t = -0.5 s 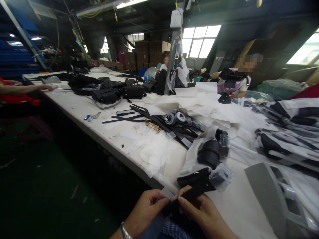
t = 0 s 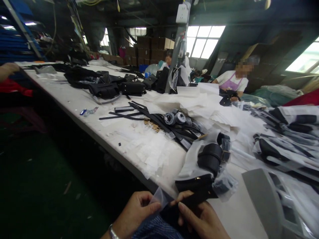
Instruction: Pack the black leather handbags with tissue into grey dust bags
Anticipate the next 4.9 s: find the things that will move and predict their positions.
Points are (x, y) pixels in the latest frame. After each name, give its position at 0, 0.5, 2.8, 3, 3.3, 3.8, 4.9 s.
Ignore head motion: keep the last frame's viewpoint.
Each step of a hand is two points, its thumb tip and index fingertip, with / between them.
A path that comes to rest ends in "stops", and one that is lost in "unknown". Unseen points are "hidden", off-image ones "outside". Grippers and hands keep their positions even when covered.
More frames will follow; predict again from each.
black leather strap with wrapped buckle: (192, 200) (194, 199) hidden hidden (198, 200) (200, 200) (198, 192)
clear plastic sleeve: (159, 199) (152, 203) (158, 205) (160, 205) (168, 206) (185, 210) (197, 211)
left hand: (162, 205)/(158, 209) (158, 212)/(156, 204) (161, 210)/(160, 206) (163, 211)/(164, 205) (176, 208)/(177, 204) (195, 213)/(194, 211) (214, 196)/(207, 195)

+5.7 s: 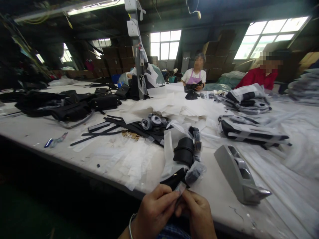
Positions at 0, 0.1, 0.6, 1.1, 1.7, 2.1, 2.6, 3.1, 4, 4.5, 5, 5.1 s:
black leather strap with wrapped buckle: (181, 188) (180, 188) (177, 194) (178, 188) (179, 188) (178, 187) (178, 188) (178, 189) hidden hidden (181, 194) (180, 192)
clear plastic sleeve: (177, 195) (177, 195) (171, 200) (174, 194) (176, 191) (175, 190) (174, 192) (173, 193) hidden hidden (179, 198) (178, 196)
left hand: (172, 201)/(181, 194) (172, 203)/(181, 195) (162, 227)/(173, 221) (181, 192)/(177, 191) (180, 192)/(173, 189) (179, 191)/(172, 189) unknown
right hand: (180, 187)/(176, 202) (181, 187)/(175, 201) (179, 188)/(179, 210) (178, 188)/(179, 207) (257, 178)/(255, 181) (278, 184)/(269, 181) (266, 203)/(264, 203) unknown

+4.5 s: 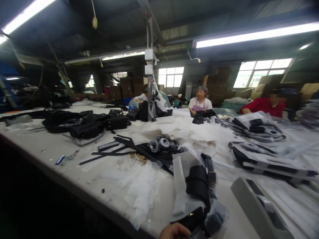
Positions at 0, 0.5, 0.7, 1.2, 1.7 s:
black leather handbag with white tissue: (193, 186) (193, 186) (193, 186) (193, 186) (198, 195)
black leather strap with wrapped buckle: hidden outside (198, 238) outside outside

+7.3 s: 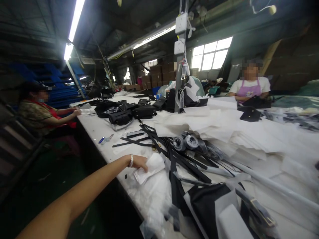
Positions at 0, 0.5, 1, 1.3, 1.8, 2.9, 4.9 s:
black leather handbag with white tissue: (219, 214) (219, 214) outside outside outside outside outside
left hand: (153, 169)/(152, 168) (158, 180)/(160, 167) (160, 189)/(167, 182) (198, 199)/(202, 189) (206, 225)/(233, 222) (205, 221)/(228, 227) (201, 217)/(234, 231)

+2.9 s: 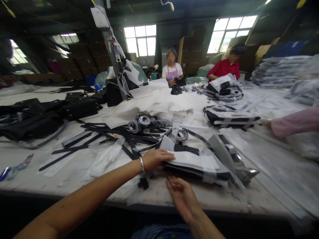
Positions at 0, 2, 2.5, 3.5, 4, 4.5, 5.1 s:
black leather handbag with white tissue: (192, 163) (193, 162) (191, 162) (183, 158) (181, 155) (182, 154) (184, 153)
clear plastic wrapping strip: (175, 130) (175, 130) (175, 130) (168, 129) (171, 133) (162, 155) (164, 155)
left hand: (164, 166)/(176, 159) (162, 166)/(178, 159) (171, 172)/(178, 167) (173, 171)/(176, 167) (173, 170)/(176, 166) (171, 170)/(175, 163) (170, 169)/(172, 161)
right hand: (175, 181)/(174, 174) (144, 181)/(144, 179) (183, 157)/(180, 158) (167, 133)/(168, 134) (169, 139)/(169, 143) (170, 157)/(164, 157) (174, 163)/(167, 161)

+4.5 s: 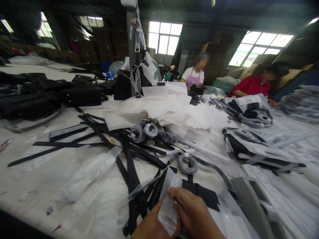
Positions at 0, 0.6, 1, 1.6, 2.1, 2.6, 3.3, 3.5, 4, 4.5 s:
black leather handbag with white tissue: (200, 211) (207, 216) (208, 219) (212, 225) (211, 221) (208, 222) (215, 231) stops
clear plastic wrapping strip: (169, 206) (175, 210) (176, 216) (177, 212) (177, 218) (174, 218) (172, 220) (174, 227) (177, 229) outside
left hand: (176, 225)/(183, 213) (176, 229)/(182, 213) (167, 232)/(170, 216) (164, 234)/(170, 229) (167, 227)/(173, 224) (166, 228)/(176, 221) (169, 236)/(175, 228) (168, 237)/(175, 229) outside outside
right hand: (178, 202)/(170, 199) (185, 221)/(175, 217) (184, 230)/(172, 224) outside/(171, 230) outside outside outside outside/(177, 231) (182, 235)/(176, 222) (184, 237)/(175, 226)

